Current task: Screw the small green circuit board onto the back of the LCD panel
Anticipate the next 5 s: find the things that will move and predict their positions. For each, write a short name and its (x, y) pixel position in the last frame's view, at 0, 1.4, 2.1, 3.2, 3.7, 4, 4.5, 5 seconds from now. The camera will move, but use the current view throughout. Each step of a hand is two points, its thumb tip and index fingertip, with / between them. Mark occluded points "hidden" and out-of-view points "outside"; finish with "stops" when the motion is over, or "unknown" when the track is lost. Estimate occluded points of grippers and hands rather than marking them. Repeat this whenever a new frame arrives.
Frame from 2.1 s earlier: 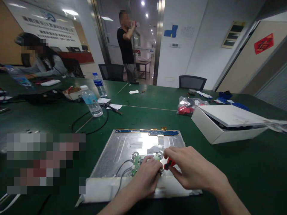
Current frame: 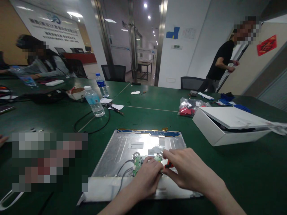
right hand: (167, 169)/(167, 164) (164, 165)/(165, 164) (167, 171)/(163, 163) (163, 168)/(168, 164) (162, 166)/(166, 160) (164, 172)/(166, 162) (162, 171)/(163, 159) (164, 165)/(168, 162)

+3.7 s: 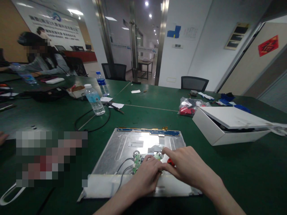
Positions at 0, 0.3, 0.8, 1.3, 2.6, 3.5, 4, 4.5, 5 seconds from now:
right hand: (162, 164)/(166, 159) (163, 170)/(165, 161) (162, 169)/(163, 158) (163, 163)/(167, 160) (167, 163)/(166, 158) (167, 164)/(165, 157) (163, 165)/(164, 158) (165, 163)/(166, 159) (168, 165)/(162, 159)

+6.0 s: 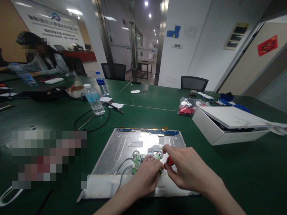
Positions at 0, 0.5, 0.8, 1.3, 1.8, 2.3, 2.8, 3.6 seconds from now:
orange and black screwdriver: (169, 162) (168, 162) (169, 161) (170, 161) (171, 159) (170, 160) (175, 157) (184, 173)
left hand: (157, 174)/(162, 174) (157, 174)/(162, 174) (158, 175)/(162, 174) (158, 175)/(162, 174) (158, 174)/(162, 174) (159, 174)/(162, 174) (159, 177)/(163, 174) (109, 168)/(102, 160)
right hand: (167, 164)/(165, 159) (163, 167)/(165, 159) (163, 162)/(164, 158) (168, 162)/(166, 158) (166, 162)/(166, 156) (166, 162)/(165, 156) (170, 159)/(169, 152) (180, 167)/(179, 160)

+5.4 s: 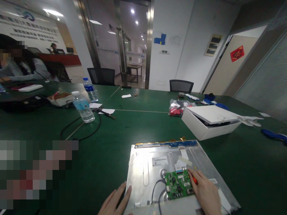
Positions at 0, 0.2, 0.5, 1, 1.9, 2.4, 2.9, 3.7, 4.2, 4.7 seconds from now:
orange and black screwdriver: (195, 180) (197, 180) (198, 180) (199, 181) (212, 168) (223, 159) (209, 176) (231, 175) (249, 191) (245, 190)
silver LCD panel with green circuit board: (172, 175) (175, 175) (177, 174) (179, 174) (194, 171) (204, 173) (212, 178) (227, 177) (230, 174) (231, 174)
right hand: (190, 175)/(187, 170) (192, 175)/(189, 171) (194, 176)/(192, 173) (194, 176)/(193, 175) (209, 166)/(209, 167) (216, 155)/(215, 157) (203, 172)/(201, 175) (222, 175)/(221, 174) (237, 188)/(235, 186) (233, 187)/(233, 189)

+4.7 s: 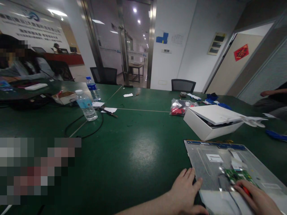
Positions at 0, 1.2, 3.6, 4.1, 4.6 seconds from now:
orange and black screwdriver: (246, 191) (225, 166) hidden hidden hidden
silver LCD panel with green circuit board: (233, 174) (242, 176) hidden (179, 184) (155, 178)
left hand: outside/(202, 179) (218, 212)/(211, 178) (149, 197)/(157, 183) (143, 173)/(149, 164) (126, 173)/(125, 160)
right hand: (234, 187)/(234, 190) (221, 163)/(219, 163) unknown

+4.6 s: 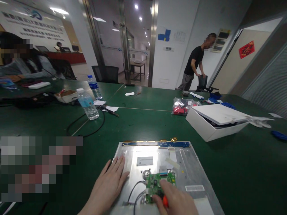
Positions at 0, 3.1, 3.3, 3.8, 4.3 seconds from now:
orange and black screwdriver: hidden hidden hidden (180, 198) (181, 192)
silver LCD panel with green circuit board: (157, 179) (137, 169) stops

